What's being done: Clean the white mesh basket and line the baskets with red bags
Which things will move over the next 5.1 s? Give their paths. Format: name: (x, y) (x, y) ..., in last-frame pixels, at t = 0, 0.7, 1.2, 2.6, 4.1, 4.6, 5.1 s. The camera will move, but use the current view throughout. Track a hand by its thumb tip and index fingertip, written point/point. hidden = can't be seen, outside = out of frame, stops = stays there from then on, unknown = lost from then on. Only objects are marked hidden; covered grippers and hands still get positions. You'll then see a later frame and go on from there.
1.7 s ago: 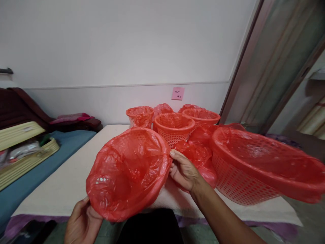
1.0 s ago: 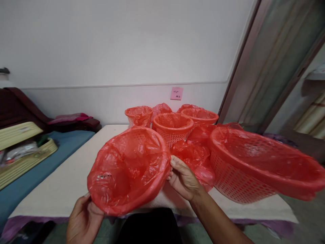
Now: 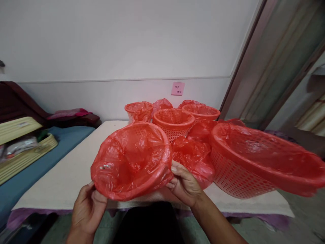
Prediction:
red mesh basket with red liner: (132, 161) (134, 166) (133, 167) (146, 165) (154, 177) (150, 172) (145, 166)
left hand: (97, 181)/(99, 169) (99, 186)/(100, 171) (98, 189)/(101, 174) (119, 185)/(121, 176) (127, 215)/(139, 211) unknown
right hand: (171, 168)/(169, 166) (179, 161)/(177, 157) (178, 158)/(182, 160) (164, 179)/(168, 184) (141, 173)/(141, 173) unknown

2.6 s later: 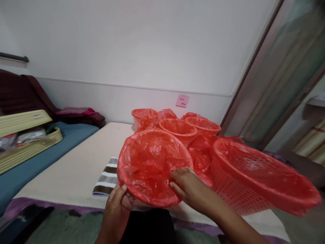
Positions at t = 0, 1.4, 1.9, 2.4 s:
red mesh basket with red liner: (154, 167) (159, 180) (157, 175) (154, 169)
left hand: (130, 183)/(131, 175) (137, 210)/(145, 209) unknown
right hand: (171, 182)/(174, 188) (145, 175)/(145, 176) unknown

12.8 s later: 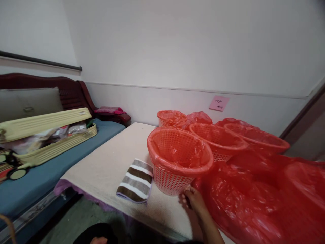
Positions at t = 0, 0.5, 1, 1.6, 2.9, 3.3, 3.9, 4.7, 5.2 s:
striped cloth: (136, 182) (136, 182) (136, 182) (138, 181) (141, 195) (141, 191) (138, 199) (139, 193) (137, 192)

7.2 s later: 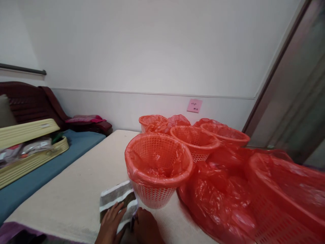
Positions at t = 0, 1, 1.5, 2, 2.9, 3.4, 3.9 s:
striped cloth: (119, 207) (119, 207) (119, 206) (118, 204) (119, 207) (116, 213) (116, 213)
left hand: (120, 223)/(126, 208) (123, 221)/(126, 208) (123, 222)/(126, 208) (120, 218)/(125, 204) (128, 229)/(128, 216) unknown
right hand: (140, 219)/(135, 217) (138, 218)/(132, 215) (139, 218)/(133, 214) (142, 225)/(136, 218) (140, 224)/(135, 222) outside/(138, 224) unknown

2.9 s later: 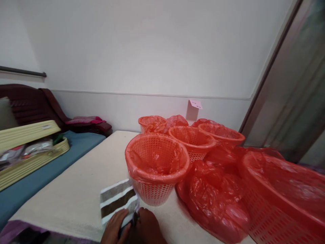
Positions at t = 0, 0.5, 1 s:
right hand: (140, 221)/(136, 219) (138, 240)/(138, 220) (196, 234)/(268, 172)

